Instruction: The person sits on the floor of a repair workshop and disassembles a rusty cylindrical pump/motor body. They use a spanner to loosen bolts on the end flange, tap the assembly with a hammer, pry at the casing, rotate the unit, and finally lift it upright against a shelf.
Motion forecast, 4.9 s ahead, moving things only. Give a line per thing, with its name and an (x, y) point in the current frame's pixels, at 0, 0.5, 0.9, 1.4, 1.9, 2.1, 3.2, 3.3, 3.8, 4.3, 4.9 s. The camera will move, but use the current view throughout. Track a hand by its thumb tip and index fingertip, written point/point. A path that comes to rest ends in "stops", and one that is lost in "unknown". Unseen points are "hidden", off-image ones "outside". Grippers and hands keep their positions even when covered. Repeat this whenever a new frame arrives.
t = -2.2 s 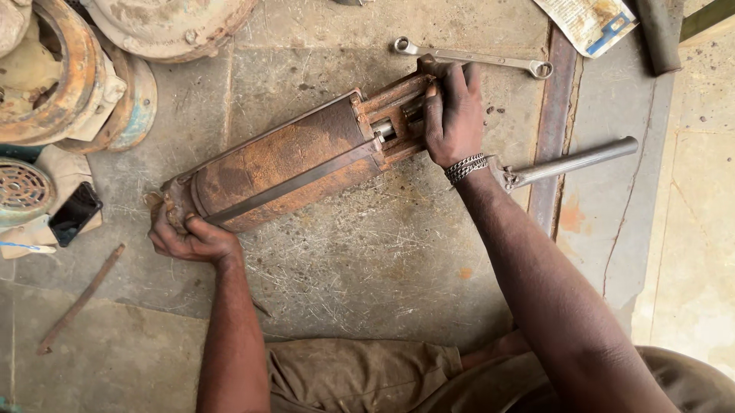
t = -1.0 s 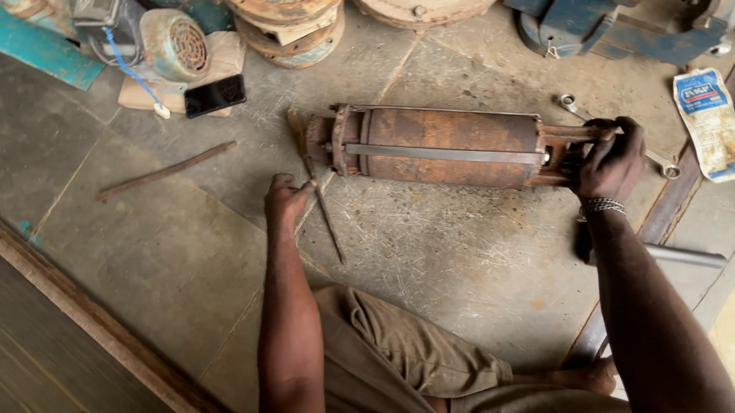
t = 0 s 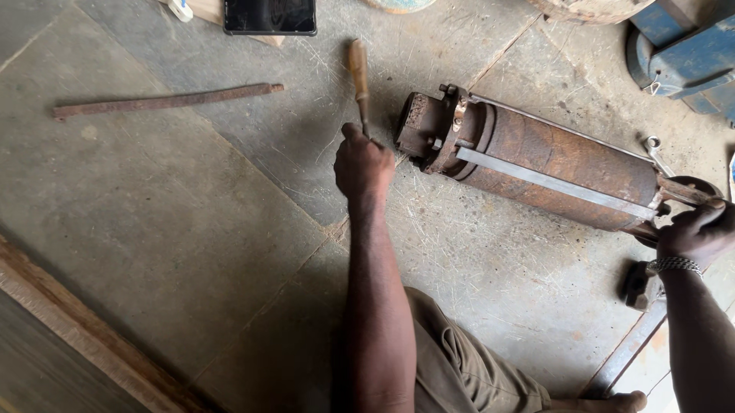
rusty cylindrical pump body: (563, 170) (561, 177) (525, 168) (550, 182) (558, 188) (559, 188) (538, 155) (538, 157) (537, 152) (522, 149) (522, 147)
long screwdriver with amber handle: (365, 124) (355, 113) (398, 98) outside (661, 91) (638, 115) (638, 145) stops
steel double ring spanner: (670, 173) (670, 173) (670, 173) (670, 173) (670, 173) (670, 173) (670, 173) (670, 173) (670, 173) (694, 223) (685, 265)
left hand: (375, 145)/(361, 140) (364, 126)/(356, 130) (389, 108)/(405, 134) outside (655, 103)/(647, 102) (635, 125)/(625, 127) (562, 209)/(577, 129) (563, 210)/(577, 132) (581, 197)/(587, 117) (582, 196)/(584, 120) (587, 195)/(589, 117)
right hand: (730, 198)/(700, 205) (726, 206)/(691, 213) (700, 207)/(708, 196) (689, 226)/(689, 215) (668, 227)/(676, 218) (667, 229)/(673, 221) (673, 178)/(672, 180) (673, 183)/(674, 183) (684, 159)/(701, 155) (695, 240)/(690, 249) (692, 299)/(698, 295)

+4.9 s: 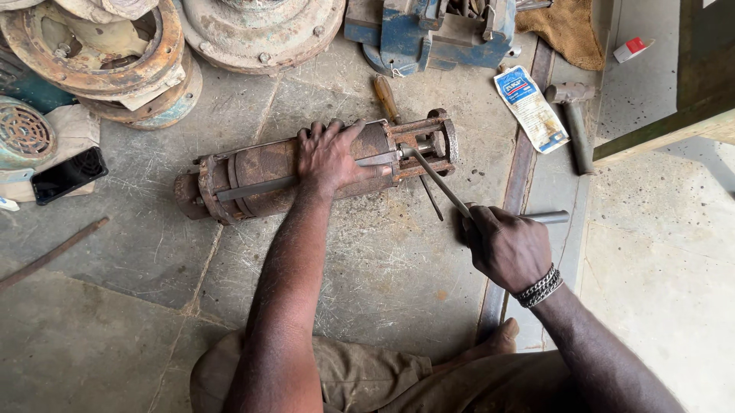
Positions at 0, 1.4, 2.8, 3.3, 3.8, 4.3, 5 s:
steel double ring spanner: (456, 201) (456, 196) (465, 120) (494, 122) (503, 133) (473, 154) (449, 175)
right hand: (467, 227)/(476, 220) (474, 204)/(474, 208) (475, 97)/(470, 96) (476, 131)/(474, 129) (506, 120)/(502, 81) (438, 136)/(443, 143) (436, 143)/(438, 164)

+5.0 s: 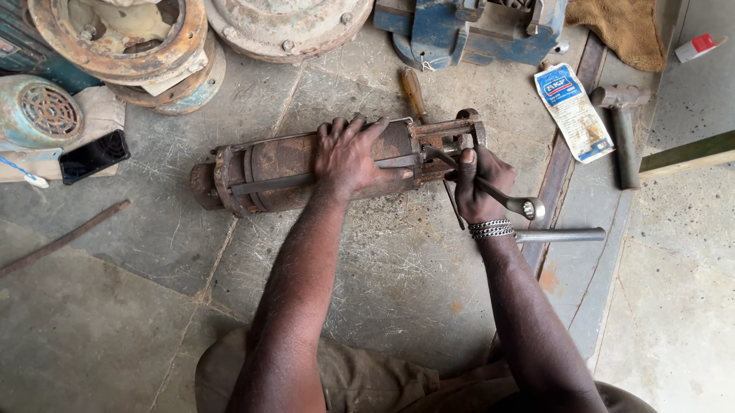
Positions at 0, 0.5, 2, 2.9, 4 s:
steel double ring spanner: (478, 181) (473, 201) (481, 194) (459, 124) (435, 86)
left hand: (403, 184)/(382, 118) (411, 181)/(388, 116) (412, 180)/(394, 110) (406, 183)/(395, 108) (413, 194)/(399, 120)
right hand: (466, 146)/(466, 169) (468, 165)/(462, 179) (457, 200)/(484, 170) (447, 24)/(471, 5) (477, 15)/(461, 38)

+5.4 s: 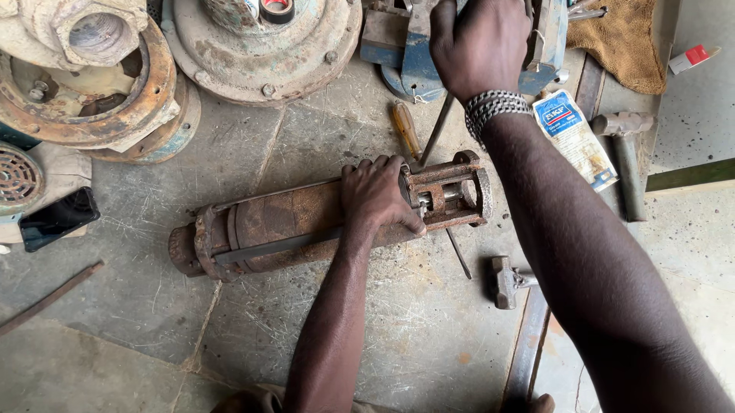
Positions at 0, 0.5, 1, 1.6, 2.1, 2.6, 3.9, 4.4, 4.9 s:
rusty cylindrical pump body: (331, 220) (331, 223) (332, 217) (328, 213) (332, 214) (331, 213) (347, 212) (352, 208) (332, 212)
steel double ring spanner: (444, 112) hidden hidden (461, 312) (462, 292) (458, 291) (476, 266) (474, 271) (428, 366)
left hand: (419, 232)/(395, 155) (421, 237)/(396, 155) (425, 236)/(396, 156) (412, 198)/(396, 148) (416, 204)/(396, 152) (371, 235)/(389, 169) (415, 215)/(412, 176) (396, 223)/(404, 178) (385, 250)/(384, 177)

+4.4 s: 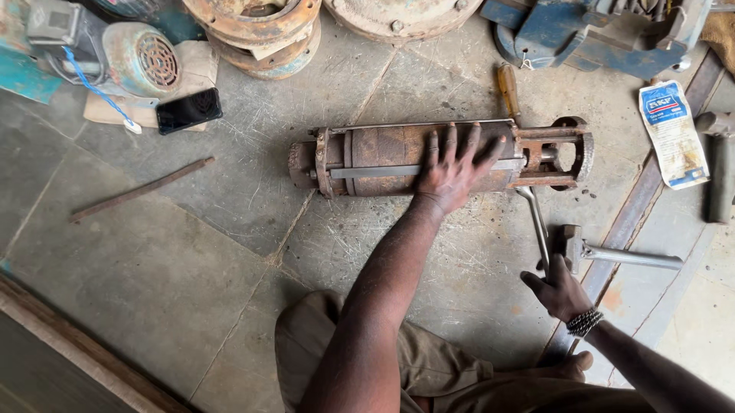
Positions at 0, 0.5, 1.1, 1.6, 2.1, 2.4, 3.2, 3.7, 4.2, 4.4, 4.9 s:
rusty cylindrical pump body: (436, 158) (421, 157) (417, 160) (415, 164) (414, 189) (420, 192) (425, 188) (422, 184) (430, 132) (428, 130) (421, 183)
long screwdriver with amber handle: (514, 117) (514, 117) (514, 117) (514, 117) (506, 116) (523, 61) (659, 167) stops
steel double ring spanner: (542, 239) (482, 309) stops
left hand: (473, 182)/(497, 138) (457, 204)/(478, 133) (457, 203)/(475, 145) (467, 205)/(472, 154) (476, 226)/(485, 198) (482, 234)/(489, 208) (470, 231)/(463, 188) (312, 158)/(294, 158) (318, 106)/(301, 99) (321, 107)/(273, 94) (290, 140)/(288, 143)
right hand: (518, 283)/(537, 268) (510, 278)/(513, 267) (518, 250)/(526, 230) (528, 236)/(541, 203) (482, 134)/(481, 128) (515, 78)/(500, 64) (569, 140)/(576, 139) (562, 163)/(573, 147) (572, 119)/(592, 96) (574, 126)/(603, 101) (561, 185)/(582, 169)

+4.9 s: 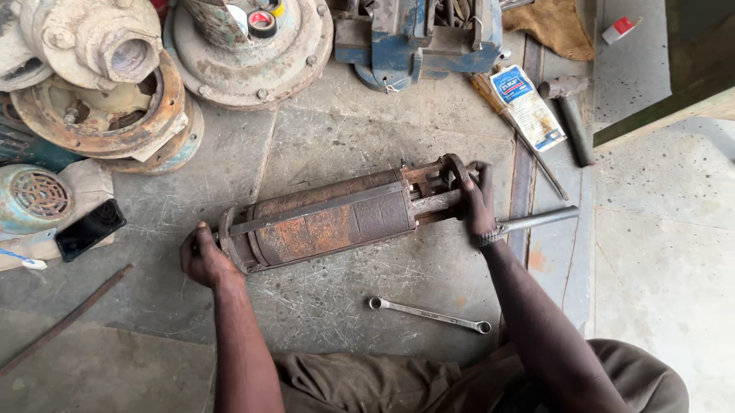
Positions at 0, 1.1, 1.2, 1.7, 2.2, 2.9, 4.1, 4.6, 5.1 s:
rusty cylindrical pump body: (335, 220) (330, 200) (330, 203) (327, 204) (328, 205) (334, 221) (329, 209) (326, 198) (325, 197)
long screwdriver with amber handle: (521, 135) (521, 135) (521, 135) (521, 135) (515, 130) (418, 67) (380, 150) stops
steel double ring spanner: (430, 314) (430, 314) (430, 314) (430, 314) (430, 314) (430, 314) (430, 314) (420, 305) (446, 216)
left hand: (200, 223)/(201, 226) (196, 231)/(187, 225) (195, 234)/(188, 228) (363, 168)/(331, 152) (361, 173)/(329, 162) (379, 209)/(343, 183) (375, 186)/(340, 166) (367, 168)/(338, 158) (368, 164)/(338, 155)
right hand: (450, 181)/(464, 161) (446, 161)/(482, 142) (444, 160)/(479, 140) (438, 160)/(453, 142) (498, 133)/(510, 119) (415, 60)/(423, 53) (455, 159)/(456, 156) (419, 313)/(411, 298) (434, 233)/(432, 225)

